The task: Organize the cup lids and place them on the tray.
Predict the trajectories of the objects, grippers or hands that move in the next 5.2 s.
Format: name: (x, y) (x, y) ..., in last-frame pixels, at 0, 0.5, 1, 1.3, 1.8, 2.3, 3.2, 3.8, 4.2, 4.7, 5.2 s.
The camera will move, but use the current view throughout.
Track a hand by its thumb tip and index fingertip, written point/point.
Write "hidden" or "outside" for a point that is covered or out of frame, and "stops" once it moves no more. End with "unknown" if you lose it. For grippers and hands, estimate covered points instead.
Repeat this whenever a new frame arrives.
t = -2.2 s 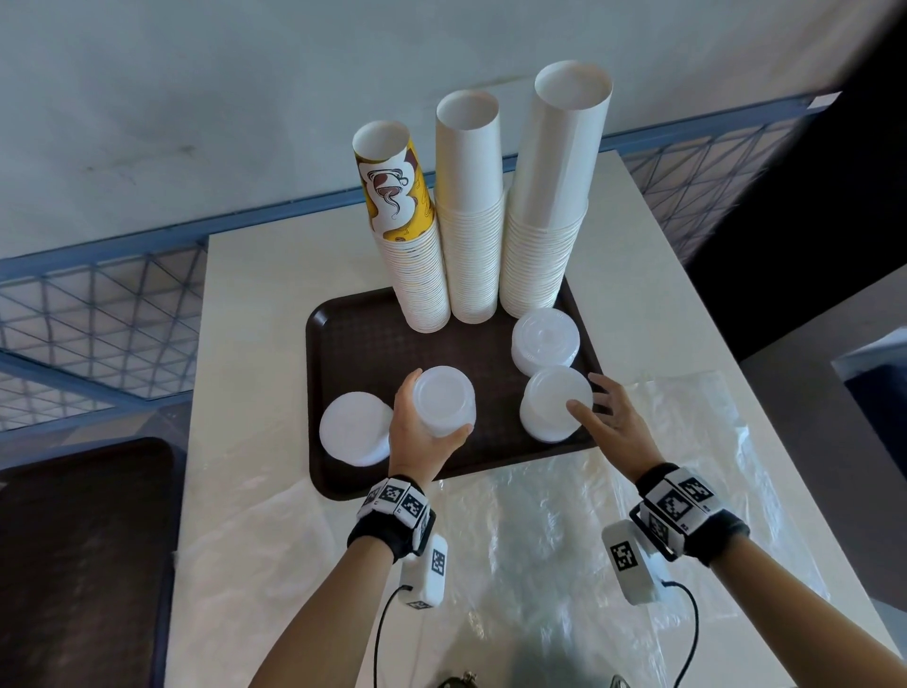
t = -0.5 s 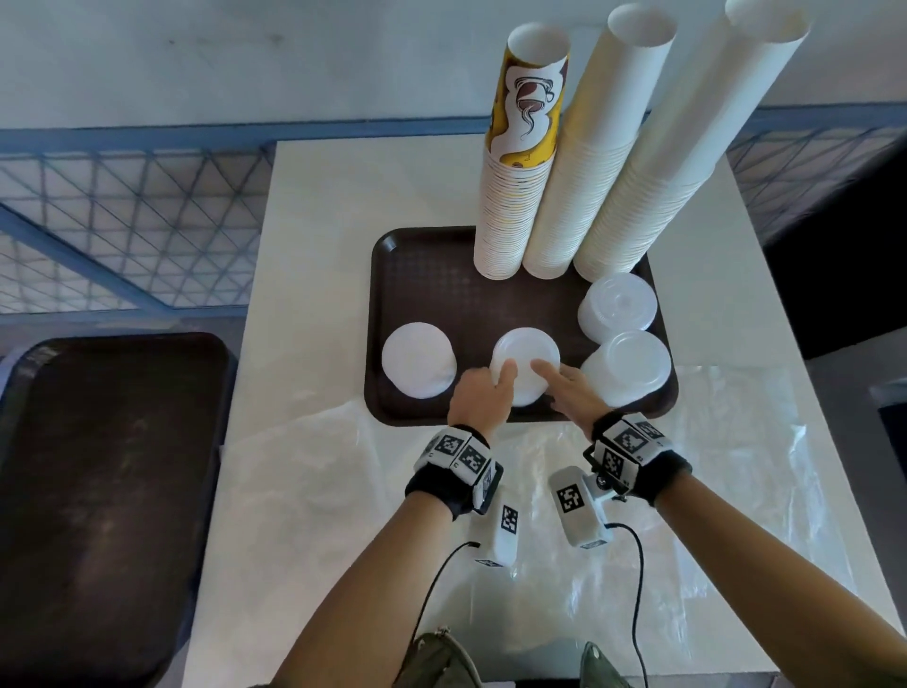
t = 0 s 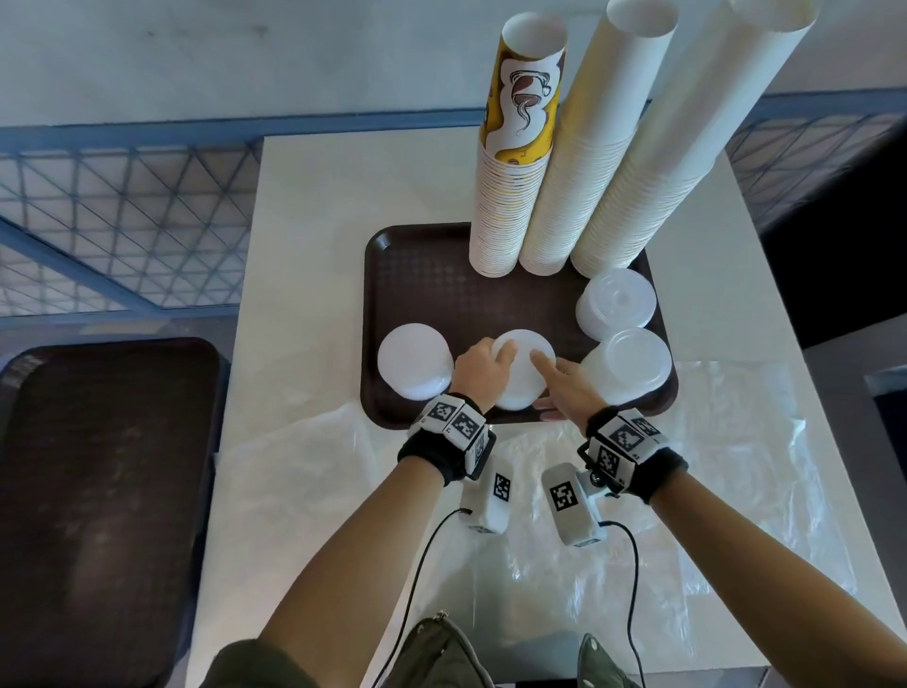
stack of white cup lids: (522, 367) (519, 370) (521, 371) (552, 368) (583, 369) (560, 366) stops
stack of white cup lids: (415, 360) (415, 360) (415, 360) (415, 360) (415, 360) (415, 360) (415, 360) (444, 354) (519, 317) (541, 309) (549, 304)
stack of white cup lids: (626, 366) (626, 366) (626, 366) (625, 368) (649, 365) (637, 365) stops
left hand: (510, 340)/(499, 351) (508, 344)/(481, 338) (525, 367)/(501, 356) (559, 365)/(531, 355) (608, 369)/(556, 352) (576, 363)/(535, 345) (554, 341)/(515, 318) (445, 343)/(410, 322) (517, 309)/(490, 298) (542, 301)/(514, 286) (566, 321)/(524, 268)
right hand: (531, 349)/(525, 364) (534, 351)/(539, 361) (671, 352)/(697, 341) (627, 355)/(641, 345) (656, 355)/(649, 339) (633, 358)/(642, 339) stops

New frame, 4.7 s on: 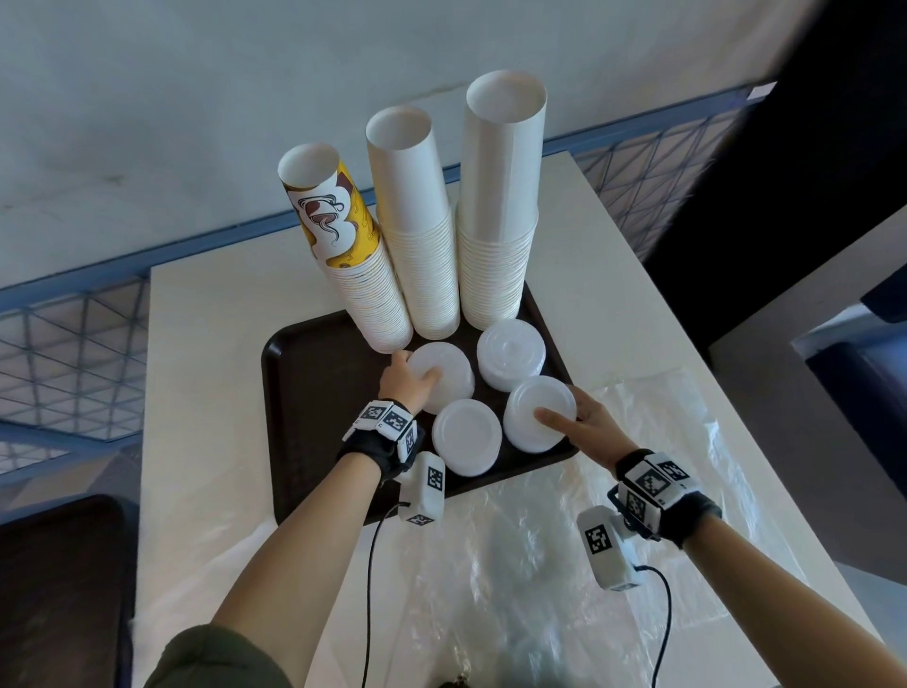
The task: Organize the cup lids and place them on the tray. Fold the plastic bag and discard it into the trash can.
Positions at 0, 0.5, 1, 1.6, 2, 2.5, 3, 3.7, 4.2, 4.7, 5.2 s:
clear plastic bags: (517, 567) (517, 567) (517, 567) (517, 567) (517, 567) (665, 536) (740, 578) (671, 555) (650, 545) (678, 554) (658, 524)
left hand: (440, 367)/(414, 357) (463, 384)/(416, 339) (467, 386)/(421, 342) (448, 344)/(400, 301) (556, 455)/(546, 405) (571, 634)/(556, 532) (550, 558)/(548, 567) (668, 524)/(649, 565) (635, 605)/(615, 555) (712, 606)/(693, 599) (614, 499)/(627, 515)
right hand: (535, 410)/(540, 383) (535, 410)/(540, 383) (536, 410)/(540, 384) (568, 391)/(588, 359) (666, 471)/(743, 445) (702, 502)/(724, 495) (802, 600)/(795, 560) (738, 524)/(674, 546) (699, 557)/(660, 545) (783, 545)/(666, 551) (729, 546)/(701, 568)

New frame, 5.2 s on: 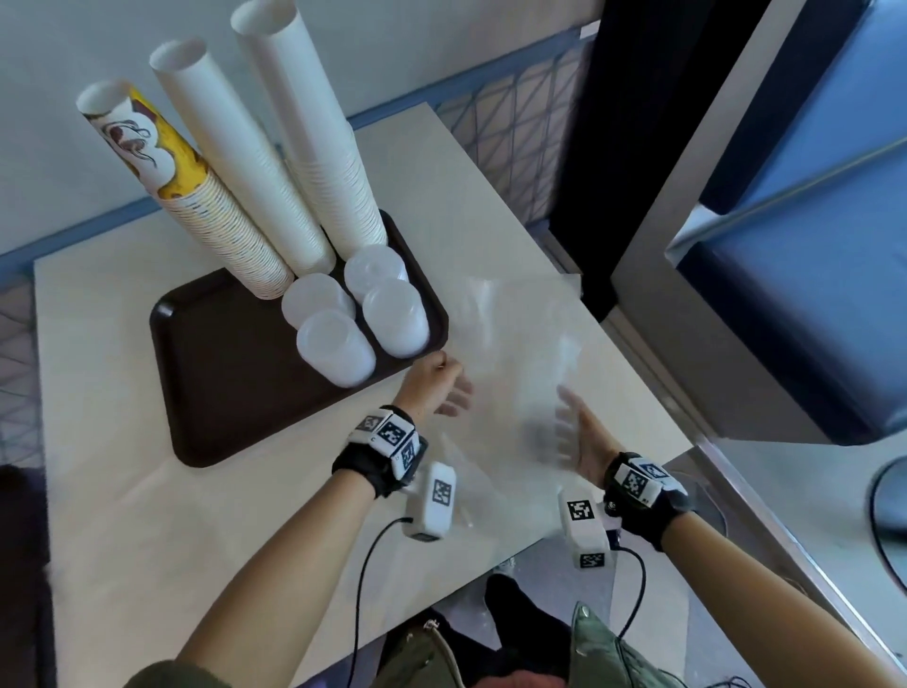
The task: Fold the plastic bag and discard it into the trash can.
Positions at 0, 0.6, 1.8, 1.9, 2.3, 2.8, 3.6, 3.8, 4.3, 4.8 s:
clear plastic bags: (510, 390) (517, 410) (226, 558) (203, 546) (225, 550) (289, 544) (238, 547) (223, 554) (71, 555) outside
left hand: (455, 366)/(463, 373) (481, 404)/(471, 395) (143, 620)/(123, 627) (187, 625)/(175, 632) (246, 589)/(249, 581) (173, 562)/(161, 525) (233, 610)/(238, 595) (186, 604)/(183, 582) (11, 656)/(94, 611) outside
right hand: (557, 389)/(542, 414) (515, 399)/(528, 412) (281, 522)/(284, 529) (268, 516)/(272, 533) (241, 465)/(242, 518) (324, 519)/(322, 508) (222, 493)/(242, 517) (241, 544)/(223, 516) (82, 546)/(40, 550) outside

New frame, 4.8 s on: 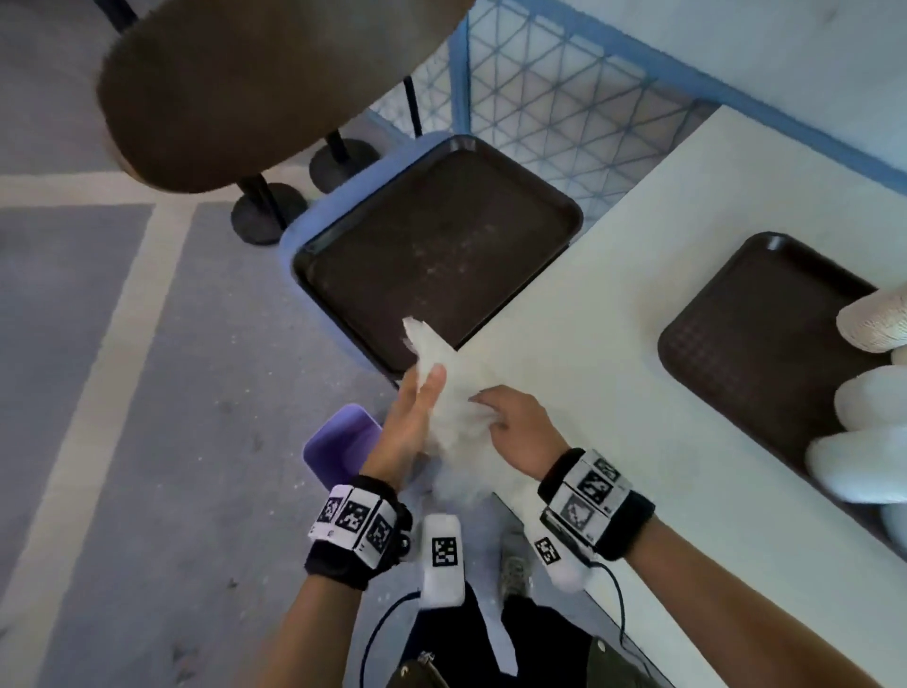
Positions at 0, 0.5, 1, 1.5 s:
clear plastic bags: (453, 411) (329, 423) (309, 412) (317, 445)
left hand: (447, 368)/(457, 371) (335, 441)/(335, 439) (304, 429)/(306, 420) (337, 475)/(322, 450)
right hand: (491, 421)/(465, 401) (335, 436)/(324, 432) (310, 430)/(312, 408) (345, 462)/(348, 436)

